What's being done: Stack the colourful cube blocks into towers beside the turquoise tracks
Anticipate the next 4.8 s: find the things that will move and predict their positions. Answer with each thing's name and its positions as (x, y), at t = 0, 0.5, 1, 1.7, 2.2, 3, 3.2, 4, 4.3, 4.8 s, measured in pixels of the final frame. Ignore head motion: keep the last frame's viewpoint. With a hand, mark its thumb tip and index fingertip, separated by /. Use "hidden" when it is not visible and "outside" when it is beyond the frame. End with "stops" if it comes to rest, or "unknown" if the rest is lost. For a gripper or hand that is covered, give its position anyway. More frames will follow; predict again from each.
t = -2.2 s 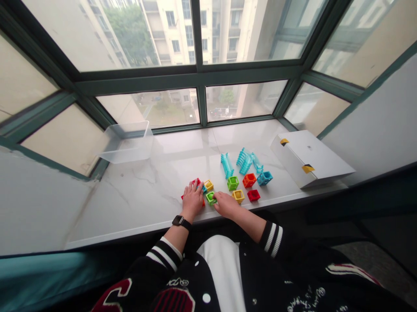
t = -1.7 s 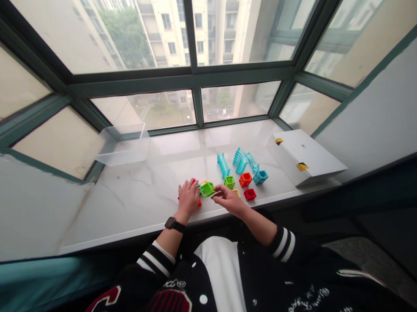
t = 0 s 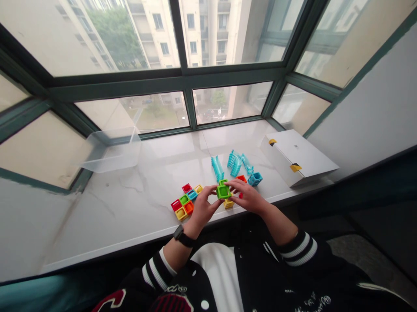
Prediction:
green cube block: (223, 192) (231, 177) (225, 181) stops
left hand: (224, 200)/(220, 187) (223, 191)/(218, 179) (223, 191)/(219, 176) (222, 190)/(220, 178) (221, 190)/(221, 181) (222, 190)/(221, 181) (221, 190)/(221, 181) (222, 189)/(222, 180) (221, 190)/(220, 180) (177, 208)/(176, 202)
right hand: (229, 198)/(223, 185) (238, 181)/(233, 172) (231, 184)/(226, 175) stops

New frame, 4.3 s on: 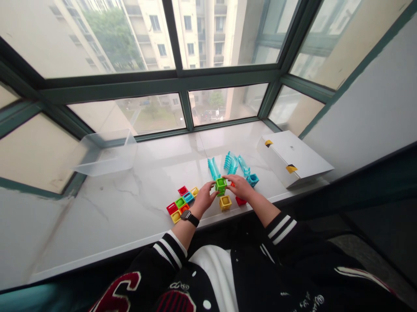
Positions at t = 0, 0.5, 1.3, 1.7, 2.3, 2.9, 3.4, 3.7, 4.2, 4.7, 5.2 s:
orange cube block: (184, 209) (184, 209) (184, 209) (184, 209) (189, 212) (196, 207) (198, 202) (192, 207) (189, 212) (199, 212) (223, 202)
left hand: (218, 192)/(217, 182) (172, 211)/(172, 205) (181, 204)/(181, 196) (186, 199)/(186, 193) (186, 200)/(185, 193) (187, 199)/(186, 193) (194, 207)/(190, 195) (193, 210)/(192, 203) (183, 210)/(186, 207) (196, 213)/(197, 209) (215, 213)/(214, 198)
right hand: (226, 186)/(220, 177) (226, 187)/(221, 177) (209, 205)/(200, 204) (195, 227)/(187, 214) (198, 220)/(193, 215) (204, 208)/(204, 205) (205, 204)/(209, 202) (201, 214)/(203, 206) (200, 221)/(195, 201) (201, 220)/(197, 201) (221, 210)/(222, 190)

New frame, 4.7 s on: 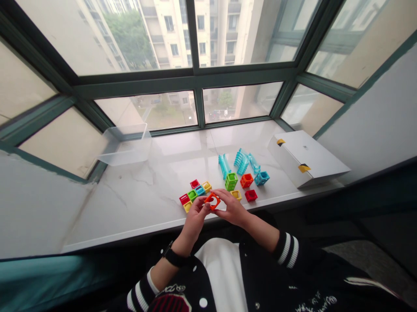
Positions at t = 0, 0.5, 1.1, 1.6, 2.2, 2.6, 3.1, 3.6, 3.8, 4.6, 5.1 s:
orange cube block: (212, 201) (235, 193) (249, 179) (249, 176) stops
left hand: (209, 202)/(208, 199) (227, 204)/(225, 190) (251, 194)/(244, 182) (254, 182)/(246, 176) (254, 182)/(246, 175) (253, 183)/(248, 176) (253, 183)/(248, 176) (254, 186)/(249, 178) (237, 191)/(237, 182) (183, 209)/(181, 199) (188, 212)/(190, 206)
right hand: (212, 210)/(209, 192) (232, 202)/(234, 184) (254, 183)/(258, 171) (247, 181)/(249, 170) (247, 181)/(250, 170) (247, 181)/(249, 173) (248, 180)/(250, 172) (248, 180)/(250, 171) (247, 180)/(251, 169) (248, 181)/(252, 167) (236, 187)/(233, 178)

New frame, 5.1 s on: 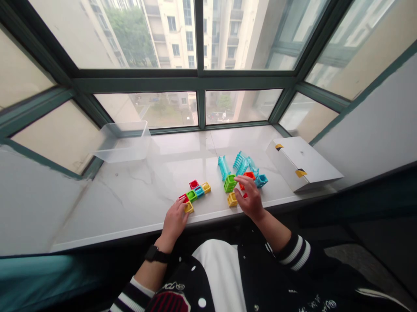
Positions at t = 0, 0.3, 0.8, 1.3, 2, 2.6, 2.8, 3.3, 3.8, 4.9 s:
yellow cube block: (188, 207) (190, 208) (189, 209) (186, 202) (211, 203) (222, 199) (230, 197) (242, 191) (243, 192) (238, 194)
left hand: (186, 212)/(189, 206) (188, 212)/(189, 212) (187, 209)/(188, 200) (183, 204)/(183, 206) (209, 210)/(208, 207) (220, 208)/(217, 198) (228, 205)/(225, 195) (234, 206)/(230, 191) (233, 204)/(233, 195) (233, 204)/(234, 196)
right hand: (238, 189)/(235, 180) (207, 214)/(201, 205) (207, 222)/(201, 213) (209, 220)/(203, 209) (214, 209)/(210, 199) (225, 206)/(224, 190) (231, 204)/(230, 190) (241, 197)/(241, 187) (241, 200)/(241, 189) (238, 201)/(237, 190)

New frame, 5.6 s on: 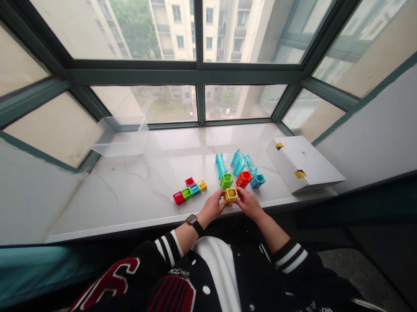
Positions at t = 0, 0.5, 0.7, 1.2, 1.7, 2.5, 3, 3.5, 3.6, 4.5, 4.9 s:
red cube block: (179, 198) (179, 198) (179, 198) (178, 197) (180, 198) (185, 199) (207, 201) (208, 201) (207, 201) (241, 194) (260, 192)
left hand: (228, 203)/(229, 195) (228, 204)/(228, 194) (222, 205)/(221, 191) (180, 199)/(178, 191) (179, 202)/(185, 195) (183, 204)/(179, 190) (204, 209)/(200, 194) (204, 204)/(204, 197) (203, 203)/(202, 198) (206, 206)/(208, 192) (206, 203)/(203, 190)
right hand: (234, 200)/(232, 189) (233, 200)/(232, 190) (234, 200)/(232, 189) (236, 202)/(238, 185) (251, 190)/(253, 180) (225, 197)/(220, 190) (210, 210)/(210, 191) (209, 209)/(210, 193) (209, 210)/(209, 192) (234, 200)/(239, 182) (253, 198)/(260, 184)

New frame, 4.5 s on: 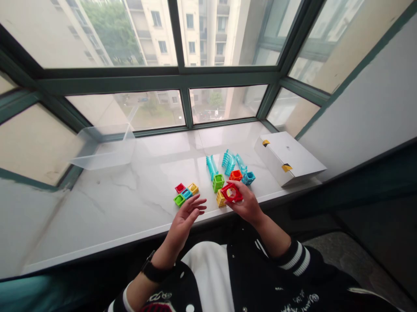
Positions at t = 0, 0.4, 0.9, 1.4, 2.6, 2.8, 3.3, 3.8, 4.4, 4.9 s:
red cube block: (232, 193) (251, 189) (244, 192) (241, 193) stops
cluster of joined green, blue, red and yellow cubes: (185, 193) (185, 193) (185, 193) (185, 193) (185, 193) (185, 193) (185, 193) (185, 193) (188, 201) (187, 209)
left hand: (199, 209)/(200, 196) (199, 207)/(196, 193) (199, 207)/(194, 195) (200, 209)/(197, 199) (199, 210)/(199, 205) (198, 211)/(198, 205) (183, 206)/(183, 201) (182, 202)/(181, 190) (185, 212)/(189, 202) (183, 217)/(186, 203)
right hand: (226, 200)/(230, 182) (245, 196)/(250, 182) (238, 199)/(243, 187) (236, 200)/(241, 188) (236, 199)/(242, 187) (236, 199)/(242, 187) (238, 202)/(244, 187) (262, 196)/(264, 181) (245, 194)/(243, 182) (227, 199)/(222, 188)

